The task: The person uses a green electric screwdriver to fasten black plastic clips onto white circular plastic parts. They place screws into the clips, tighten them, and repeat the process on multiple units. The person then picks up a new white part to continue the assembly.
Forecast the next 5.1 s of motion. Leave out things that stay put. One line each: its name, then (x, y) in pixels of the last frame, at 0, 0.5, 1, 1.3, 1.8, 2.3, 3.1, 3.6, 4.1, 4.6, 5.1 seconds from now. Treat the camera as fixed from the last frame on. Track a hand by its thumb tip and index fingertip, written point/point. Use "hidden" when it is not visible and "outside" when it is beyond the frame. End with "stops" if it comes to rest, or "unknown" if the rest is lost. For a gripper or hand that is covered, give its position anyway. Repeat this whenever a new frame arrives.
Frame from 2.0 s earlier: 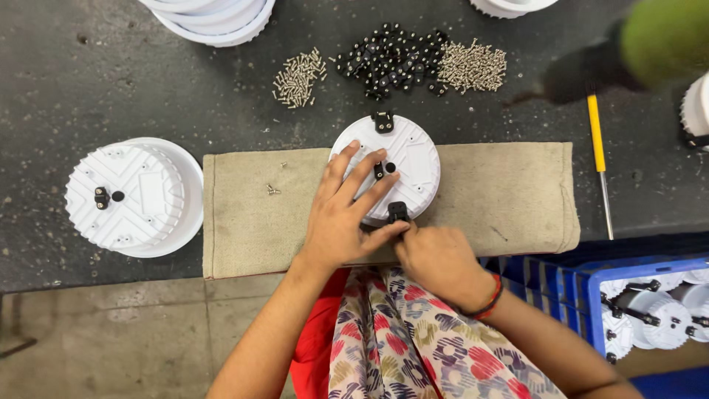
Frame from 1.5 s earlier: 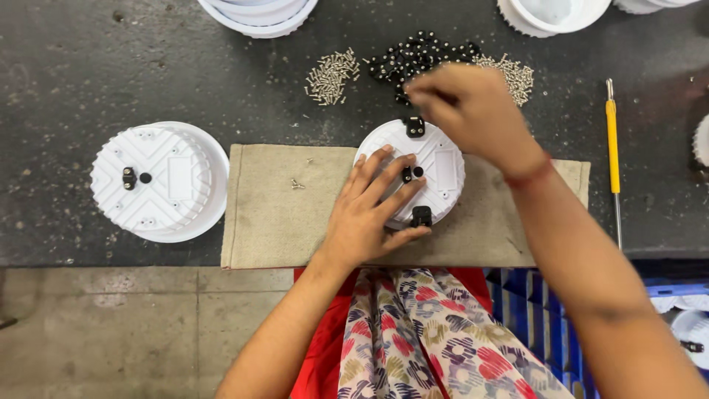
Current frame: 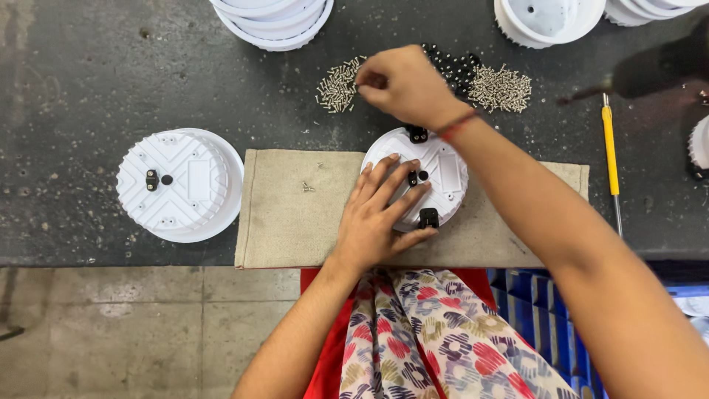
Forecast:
green electric screwdriver: (670, 61) (670, 61) (670, 61) (670, 61) (670, 61) (670, 61) (670, 61) (670, 61) outside outside (648, 190)
small silver screw: (357, 86) (432, 215) (429, 213) (432, 213) (435, 218) (435, 218) hidden hidden hidden hidden hidden
small silver screw: hidden hidden hidden hidden hidden (349, 84) (425, 211) (425, 211) hidden hidden hidden
left hand: (433, 231)/(425, 185) (432, 230)/(425, 183) (434, 231)/(424, 183) (435, 231)/(425, 185) (435, 231)/(426, 184) (434, 232)/(426, 185) (433, 229)/(425, 183) (432, 228)/(423, 182) (423, 226)/(423, 187) (420, 227)/(419, 187) (432, 225)/(412, 188)
right hand: (344, 82)/(342, 73) (447, 218)/(443, 209) (438, 211)/(438, 200) (437, 212)/(441, 199) (337, 107)/(342, 96) (334, 95)/(337, 91) (434, 212)/(433, 206) (446, 200)/(446, 187) outside outside (564, 174)/(614, 151)

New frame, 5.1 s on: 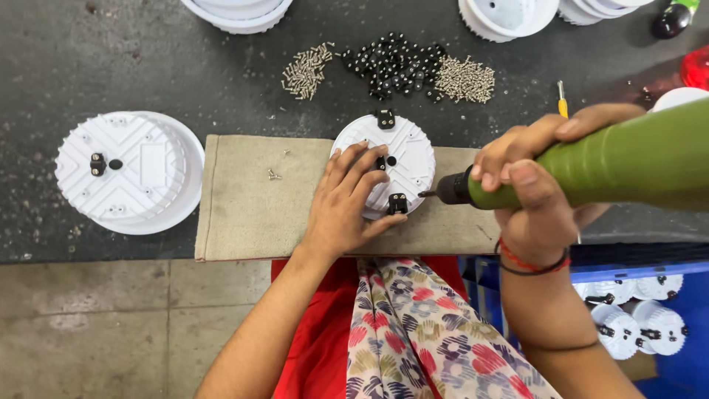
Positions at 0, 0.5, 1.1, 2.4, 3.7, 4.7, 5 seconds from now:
green electric screwdriver: (598, 166) (585, 165) (586, 174) (570, 164) (624, 140) (599, 137) (601, 128)
white round plastic housing with black clips: (383, 165) (383, 165) (383, 165) (383, 165) (382, 161) (386, 157) (398, 158)
left hand: (403, 216)/(383, 179) (408, 216)/(387, 184) (413, 216)/(389, 184) (414, 213)/(390, 179) (394, 204)/(363, 188) (407, 196)/(394, 212) (410, 185)/(407, 218)
right hand: (523, 155)/(567, 132) (498, 158)/(538, 135) (486, 170)/(526, 153) (496, 162)/(534, 139) outside/(685, 100) outside/(589, 129) outside/(580, 119)

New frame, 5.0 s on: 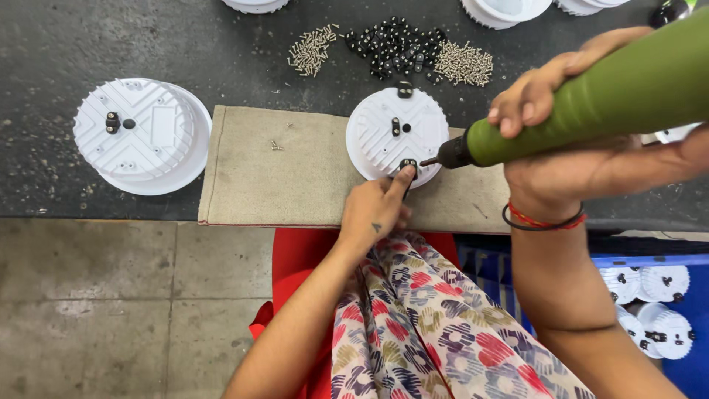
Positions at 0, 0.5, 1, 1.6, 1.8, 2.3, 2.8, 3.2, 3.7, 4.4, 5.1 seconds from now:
green electric screwdriver: (593, 102) (576, 127) (585, 146) (586, 146) (582, 143) (581, 145) (581, 147) (572, 130) (590, 136) (586, 147) (594, 112)
white round plastic housing with black clips: (397, 136) (408, 141) (415, 143) stops
left hand: (410, 168)/(406, 205) (419, 185)/(412, 211) (429, 191)/(436, 217) stops
right hand: outside/(570, 89) (684, 184)/(566, 110) (688, 203)/(582, 118) (689, 208)/(585, 114) (684, 209)/(581, 112) (682, 178)/(575, 109) (675, 197)/(570, 115) (657, 166)/(553, 102) (701, 170)/(590, 106) (672, 195)/(559, 130) outside/(577, 98)

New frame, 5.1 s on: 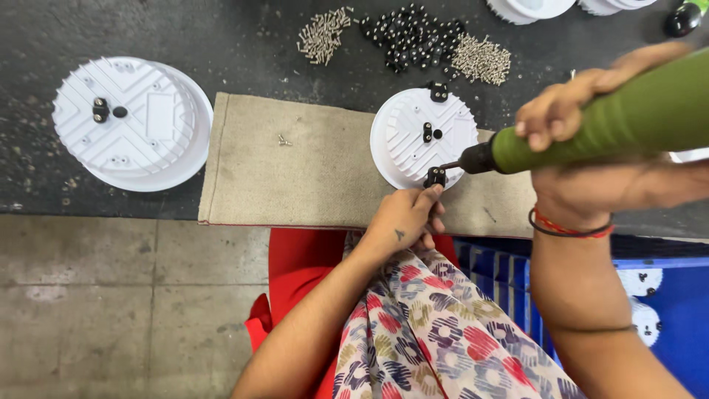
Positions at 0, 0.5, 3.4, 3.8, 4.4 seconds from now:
green electric screwdriver: (609, 120) outside stops
white round plastic housing with black clips: (424, 139) (408, 168) hidden hidden hidden
left hand: (437, 187)/(438, 216) (422, 227)/(415, 233) outside outside unknown
right hand: outside/(604, 107) (558, 195)/(531, 163) unknown

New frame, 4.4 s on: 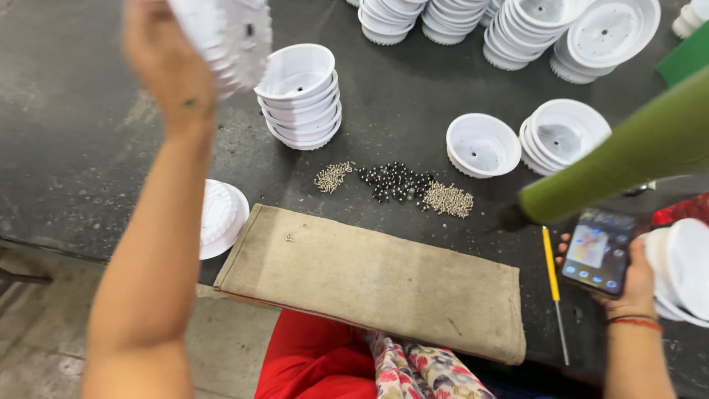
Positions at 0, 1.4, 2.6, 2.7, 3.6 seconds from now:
white round plastic housing: (224, 40) (249, 226) (389, 268) stops
black smartphone: (598, 252) (626, 246) stops
left hand: outside (174, 242)/(196, 230) (348, 271)/(351, 252) (352, 252)/(353, 241) (375, 197)/(375, 188)
right hand: (643, 224)/(575, 215) (636, 243)/(643, 248) (515, 292)/(502, 283) (514, 295)/(504, 288) (464, 291)/(464, 285)

